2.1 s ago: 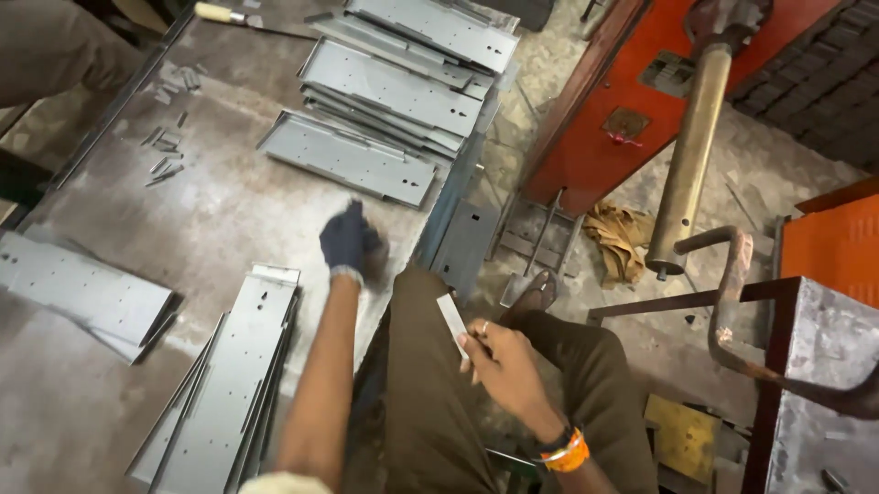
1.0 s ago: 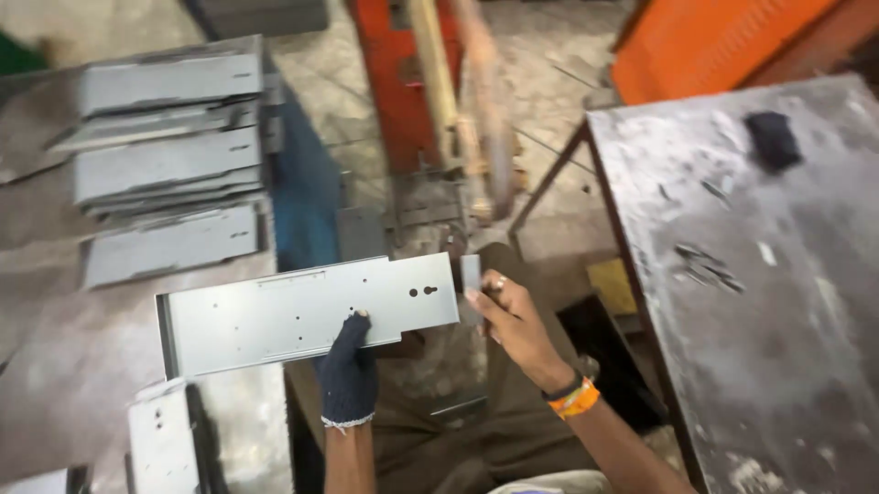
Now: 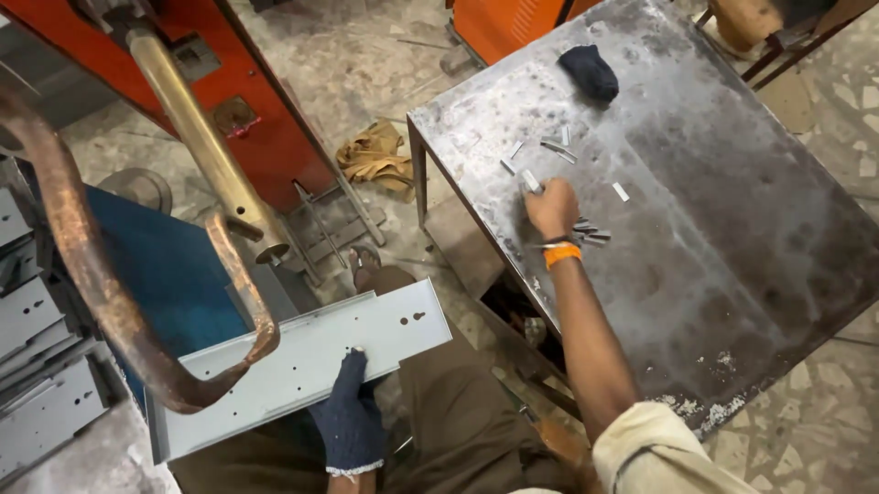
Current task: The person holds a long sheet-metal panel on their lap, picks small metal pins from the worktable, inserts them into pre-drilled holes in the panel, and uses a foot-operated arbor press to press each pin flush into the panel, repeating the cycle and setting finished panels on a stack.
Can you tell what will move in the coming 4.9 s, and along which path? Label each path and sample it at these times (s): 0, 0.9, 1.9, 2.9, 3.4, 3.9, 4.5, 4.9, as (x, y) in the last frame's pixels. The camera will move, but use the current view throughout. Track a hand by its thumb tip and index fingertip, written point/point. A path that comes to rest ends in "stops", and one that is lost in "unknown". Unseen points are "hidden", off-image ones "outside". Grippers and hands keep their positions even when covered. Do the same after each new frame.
long grey sheet-metal panel: (295, 368) (236, 432) (247, 436) (228, 463) (225, 470) (185, 476) (86, 468) (113, 462)
small flat metal strip tool: (532, 182) (316, 353) (289, 402) (363, 357) (360, 370) (341, 394) (277, 364) (288, 373)
small metal pin: hidden (320, 374) hidden (333, 331) (328, 341) (305, 354) (249, 340) (264, 347)
left hand: (365, 372)/(362, 345) (314, 403)/(311, 385) (339, 403)/(333, 379) (312, 450)/(303, 417) (308, 453)/(296, 421) (292, 465)/(276, 438) (211, 444)/(192, 413) (221, 445)/(201, 406)
right hand: (528, 193)/(543, 191) (326, 351)/(333, 350) (302, 410)/(307, 400) (347, 354)/(354, 332) (342, 366)/(345, 341) (323, 384)/(326, 362) (253, 358)/(258, 343) (266, 365)/(276, 347)

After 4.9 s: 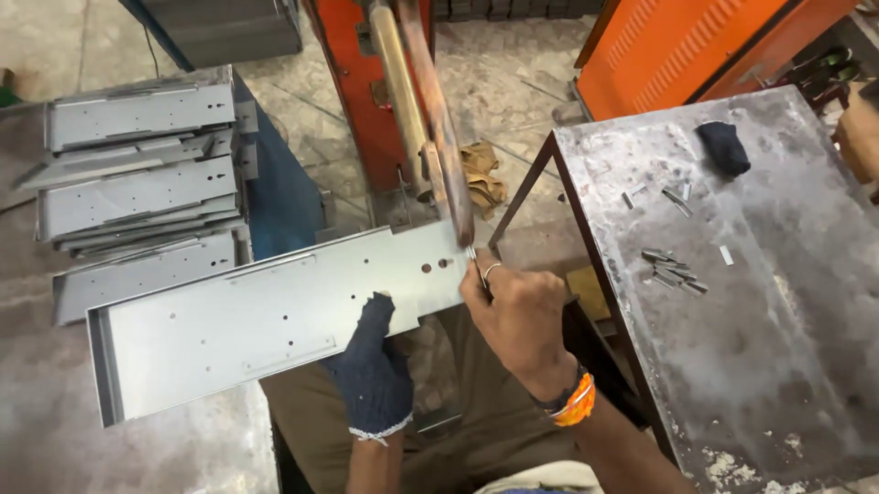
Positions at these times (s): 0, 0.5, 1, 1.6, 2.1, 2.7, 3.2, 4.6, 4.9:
long grey sheet-metal panel: (282, 317) (277, 284) (288, 279) (164, 462) outside stops
long grey sheet-metal panel: (144, 270) (144, 270) (144, 270) (144, 270) (144, 270) (6, 290) (1, 319) (551, 308) (531, 303)
small flat metal strip tool: (481, 279) (477, 259) (479, 268) (335, 354) (258, 407) (278, 374) (334, 337) hidden hidden
left hand: (377, 330)/(381, 290) (368, 311)/(374, 267) (367, 304)/(374, 268) (271, 378)/(243, 373) (214, 446)/(220, 439) (124, 295)/(155, 307) (164, 333)/(156, 328) (482, 329)/(477, 313) (470, 336)/(459, 315)
right hand: (469, 265)/(476, 256) (462, 257)/(472, 234) (472, 268)/(478, 259) (346, 355)/(374, 355) (273, 409)/(279, 411) (289, 378)/(296, 378) (342, 340)/(345, 338) (648, 261)/(661, 247) (670, 254)/(668, 259)

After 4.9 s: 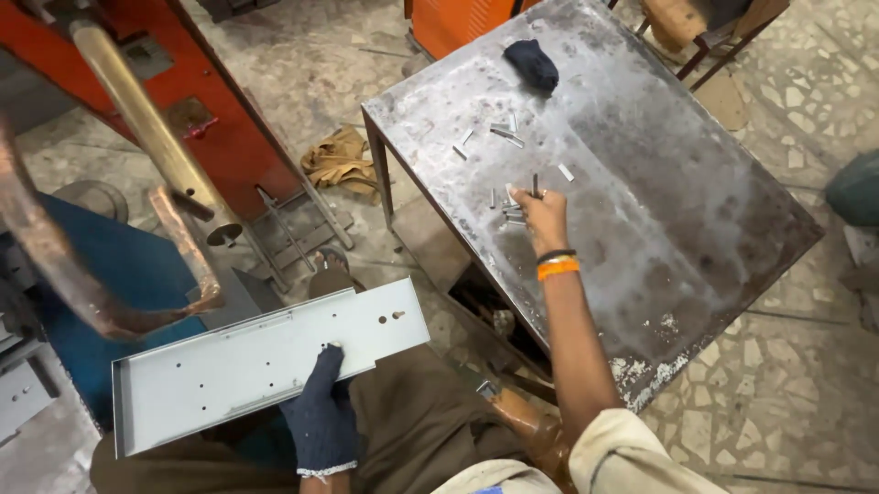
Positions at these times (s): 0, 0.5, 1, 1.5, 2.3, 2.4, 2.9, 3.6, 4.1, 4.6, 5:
long grey sheet-metal panel: (272, 365) (225, 381) (201, 408) (219, 409) (194, 451) (181, 456) (103, 485) (22, 479) (21, 475) (32, 453) (19, 488)
small flat metal strip tool: hidden (363, 320) (327, 353) (308, 360) (308, 341) (308, 338) (307, 324) (268, 309) (250, 300) (252, 306) (230, 343)
small metal pin: (534, 184) (482, 221) (407, 274) (290, 357) (331, 291) (331, 289) (273, 294) (242, 288) (223, 281) (238, 299) hidden
left hand: (332, 362)/(318, 344) (323, 377)/(324, 340) (316, 368)/(305, 354) (317, 365)/(306, 351) (319, 406)/(304, 368) (312, 416)/(289, 374) (273, 413)/(253, 375) (226, 411)/(207, 373) (214, 394)/(195, 360) (207, 389)/(184, 356) (199, 416)/(175, 382)
right hand: (513, 191)/(515, 195) (347, 321)/(350, 314) (336, 370)/(307, 361) (321, 357)/(315, 351) (355, 304)/(353, 264) (356, 303)/(360, 262) (294, 317)/(281, 283) (249, 311)/(256, 294) (242, 304)/(230, 267) (236, 318)/(245, 293) (209, 344)/(206, 314)

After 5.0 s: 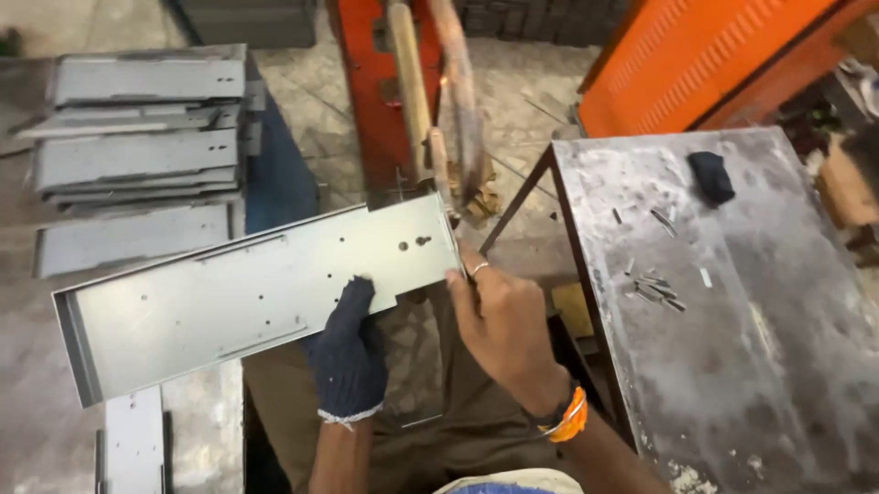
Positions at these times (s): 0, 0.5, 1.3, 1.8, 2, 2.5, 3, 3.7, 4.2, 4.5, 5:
long grey sheet-metal panel: (261, 296) outside (74, 481) stops
long grey sheet-metal panel: (133, 239) (133, 239) (133, 239) (138, 253) (154, 301) (111, 294) (325, 297) (362, 307) (355, 312) (363, 313) (364, 317)
small flat metal strip tool: (464, 272) (232, 393) (206, 385) (267, 364) (260, 355) (348, 333) (520, 296) (621, 274) (625, 292) (609, 309) (598, 299)
left hand: (362, 317)/(368, 280) (164, 438)/(162, 433) (158, 316)/(176, 316) (143, 259)/(167, 274) (155, 312)/(175, 315) (164, 332)/(157, 320) (367, 324)/(373, 306) (417, 329)/(417, 315) (409, 352)/(423, 322) (424, 345)/(430, 326) (425, 334)/(421, 319)
right hand: (453, 264)/(456, 241) (249, 403)/(263, 394) (219, 395)/(234, 397) (279, 371)/(280, 371) (271, 366)/(274, 367) (358, 343)/(351, 348) (521, 311)/(517, 312) (614, 274)/(622, 262) (615, 298)/(628, 287) (607, 309)/(612, 301) (586, 306)/(603, 311)

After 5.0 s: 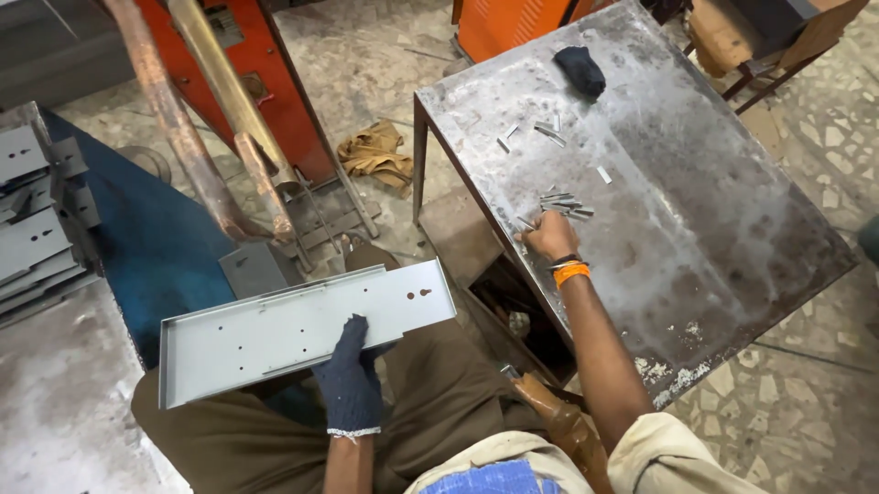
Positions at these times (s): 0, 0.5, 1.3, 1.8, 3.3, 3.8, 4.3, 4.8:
long grey sheet-metal panel: (305, 331) (312, 323) (287, 323) (304, 329) (279, 356) (246, 371) (181, 390) (138, 365)
small flat metal strip tool: (527, 225) (537, 216) (361, 289) (352, 302) (391, 277) (401, 271) (358, 277) (322, 246)
small metal pin: hidden hidden (360, 312) hidden (372, 270) (378, 243) (334, 249) (300, 223)
left hand: (355, 328)/(348, 314) (366, 342)/(368, 315) (354, 324)/(356, 310) (365, 325)/(357, 311) (366, 340)/(362, 315) (341, 374)/(329, 332) (315, 361)/(300, 342) (278, 344)/(261, 309)
right hand: (518, 236)/(536, 235) (524, 224)/(536, 213) (360, 311)/(359, 284) (369, 301)/(366, 294) (386, 284)/(382, 269) (389, 264)/(391, 243) (344, 271)/(343, 244) (306, 242)/(308, 218)

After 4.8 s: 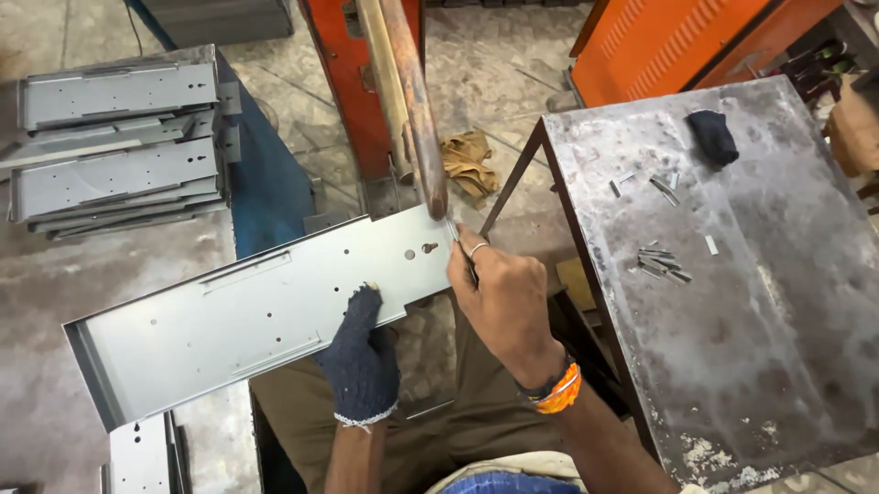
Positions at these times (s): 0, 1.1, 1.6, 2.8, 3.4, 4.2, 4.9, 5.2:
long grey sheet-metal panel: (266, 313) (266, 298) (277, 299) (196, 347) outside (122, 481) stops
long grey sheet-metal panel: (114, 176) (114, 176) (114, 176) (114, 176) (114, 176) (114, 176) (108, 223) (152, 286)
small flat metal strip tool: (464, 255) (459, 244) (470, 251) hidden (173, 451) (213, 312) (254, 290) (344, 322)
left hand: (375, 328)/(374, 293) (374, 317)/(370, 279) (373, 326)/(377, 282) (303, 352)/(296, 322) outside/(150, 462) (111, 196)/(129, 210) (97, 233)/(101, 241) (128, 317)/(126, 314)
right hand: (453, 248)/(458, 226) (448, 241)/(458, 242) (458, 248)/(470, 250) (356, 293)/(381, 279) (190, 459)/(220, 451) (219, 325)/(237, 330) (260, 295)/(263, 296) (347, 328)/(351, 330)

